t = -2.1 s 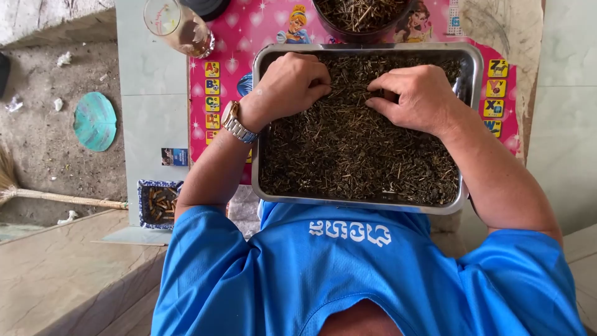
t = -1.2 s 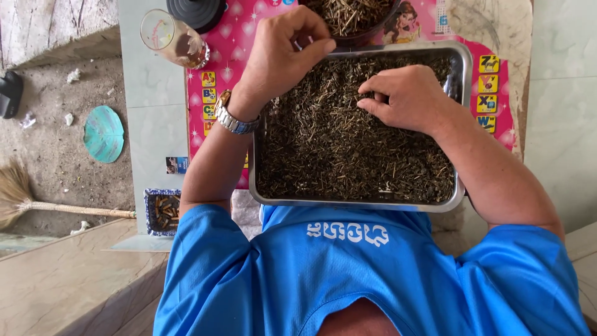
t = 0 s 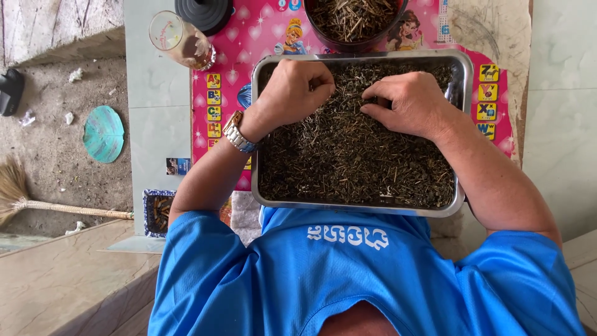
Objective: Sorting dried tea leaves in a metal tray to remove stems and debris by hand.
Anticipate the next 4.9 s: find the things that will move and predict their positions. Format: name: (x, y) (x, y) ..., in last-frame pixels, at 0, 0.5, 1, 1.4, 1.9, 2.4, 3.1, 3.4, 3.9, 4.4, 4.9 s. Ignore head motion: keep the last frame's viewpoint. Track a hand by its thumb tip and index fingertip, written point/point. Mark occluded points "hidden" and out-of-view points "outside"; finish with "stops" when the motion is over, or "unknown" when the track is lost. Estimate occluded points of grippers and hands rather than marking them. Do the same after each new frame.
left hand: (327, 85)/(330, 91) (328, 103)/(321, 104) (340, 78)/(339, 85) (335, 84)/(335, 87) (347, 28)/(349, 34) (332, 92)/(339, 89) (344, 100)/(342, 99) (343, 23)/(340, 34) (319, 90)/(323, 80) (317, 92)/(317, 86) (318, 91)/(315, 88)
right hand: (361, 107)/(364, 96) (362, 107)/(363, 94) (362, 106)/(363, 94) (363, 108)/(362, 97) (363, 110)/(363, 99) (365, 97)/(364, 90) (369, 88)/(364, 85) (370, 93)/(365, 92) (373, 103)/(371, 99) (378, 92)/(378, 96) (355, 53)/(350, 41)

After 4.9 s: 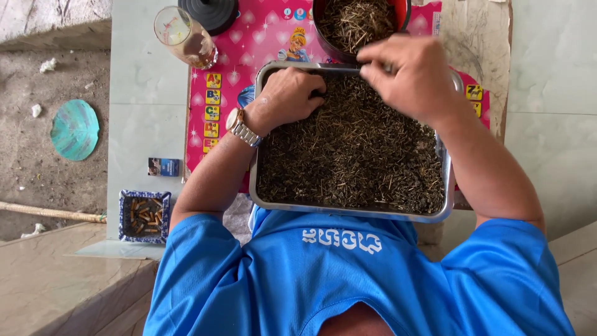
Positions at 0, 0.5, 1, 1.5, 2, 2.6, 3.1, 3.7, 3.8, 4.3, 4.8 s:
left hand: (320, 99)/(317, 96) (322, 102)/(320, 92) (322, 101)/(322, 90) (323, 102)/(324, 91) (320, 103)/(319, 96) (321, 95)/(319, 89) (328, 113)/(326, 108) (320, 87)/(323, 79) (310, 134)/(309, 113) (343, 141)/(350, 89) (304, 191)/(313, 192)
right hand: (363, 65)/(360, 53) (354, 114)/(354, 113) (362, 128)/(359, 124) (364, 79)/(378, 84) (361, 92)/(356, 86) (349, 101)/(356, 95) (363, 114)/(372, 112) (407, 72)/(402, 65) (409, 124)/(403, 108) (377, 116)/(366, 106) (369, 199)/(349, 188)

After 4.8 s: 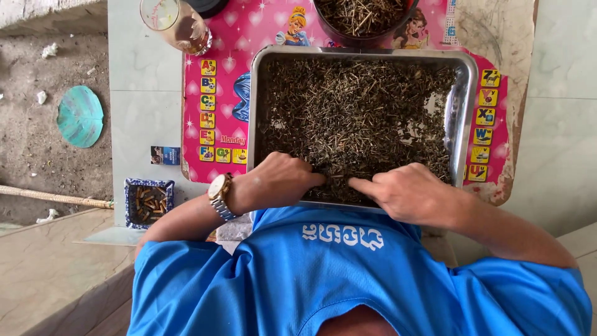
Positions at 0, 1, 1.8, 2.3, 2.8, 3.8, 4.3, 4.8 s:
left hand: (305, 184)/(314, 185) (342, 94)/(338, 93) (326, 82)/(327, 80) (329, 105)/(332, 93) (325, 109)/(325, 108) (334, 137)/(328, 138) (339, 131)/(334, 133) (340, 141)/(329, 134)
right hand: (372, 193)/(351, 181) (379, 106)/(383, 109) (369, 89)/(363, 78) (371, 99)/(370, 92) (394, 81)/(387, 72) (386, 75)/(382, 67) (389, 77)/(395, 78) (373, 86)/(380, 88)

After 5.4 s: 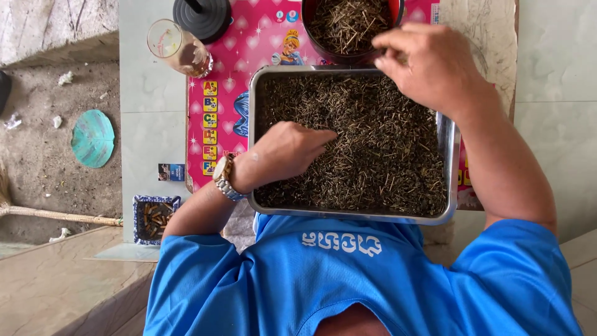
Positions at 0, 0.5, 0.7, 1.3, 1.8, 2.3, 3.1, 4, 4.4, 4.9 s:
left hand: (321, 145)/(335, 136) (327, 140)/(335, 123) (330, 139)/(343, 117) (327, 106)/(330, 100) (287, 82)/(284, 78) outside outside unknown
right hand: (379, 61)/(375, 43) (368, 136)/(361, 105) (371, 133)/(356, 94) (356, 109)/(357, 113) (363, 125)/(364, 119) (363, 119)/(365, 114) (366, 121)/(370, 116) (366, 118)/(373, 120) (365, 119)/(371, 122) (366, 116)/(367, 112)

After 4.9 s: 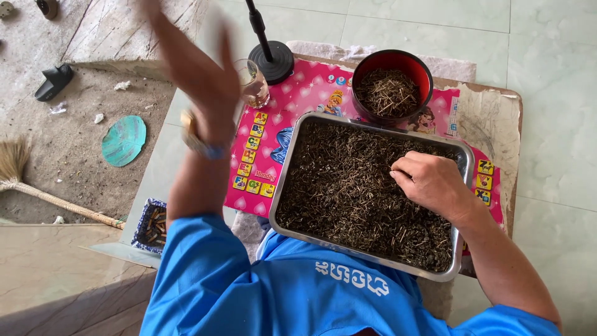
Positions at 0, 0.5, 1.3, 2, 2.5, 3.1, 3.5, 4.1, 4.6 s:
left hand: (224, 34)/(175, 20) (352, 148)/(350, 142) (361, 165)/(358, 164) (386, 128)/(382, 127) (354, 170)/(353, 167) (359, 159)/(356, 163) (402, 90)/(402, 86) (361, 167)/(361, 163) (362, 174)/(365, 162)
right hand: (391, 172)/(392, 169) (393, 104)/(393, 88) (378, 172)/(378, 166) (376, 168)/(373, 165) (377, 170)/(374, 167) (375, 174)/(377, 170) (366, 186)/(375, 173) (375, 175)/(377, 171) (378, 169)/(373, 166)

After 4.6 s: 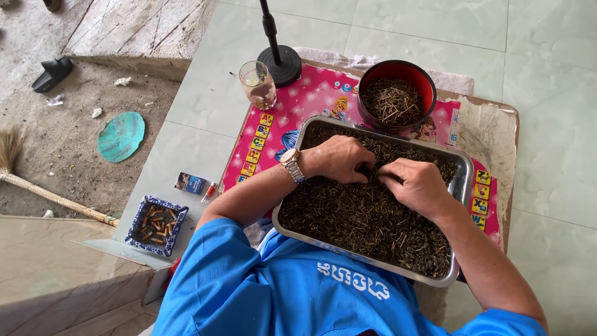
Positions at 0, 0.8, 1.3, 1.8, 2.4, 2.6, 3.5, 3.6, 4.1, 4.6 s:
left hand: (365, 180)/(368, 169) (360, 176)/(356, 167) (369, 176)/(373, 170) (362, 178)/(363, 173) (366, 172)/(364, 168) (368, 172)/(364, 169) (384, 175)/(376, 175) (383, 175)/(376, 176) (386, 139)/(381, 138) (364, 183)/(361, 179)
right hand: (381, 175)/(377, 172) (391, 190)/(393, 179) (385, 173)/(381, 168) (382, 180)/(384, 176) (384, 177)/(386, 176) (383, 175)/(383, 174) (383, 177)/(383, 175) (383, 177)/(383, 175) (377, 187)/(381, 175) (382, 180)/(383, 179)

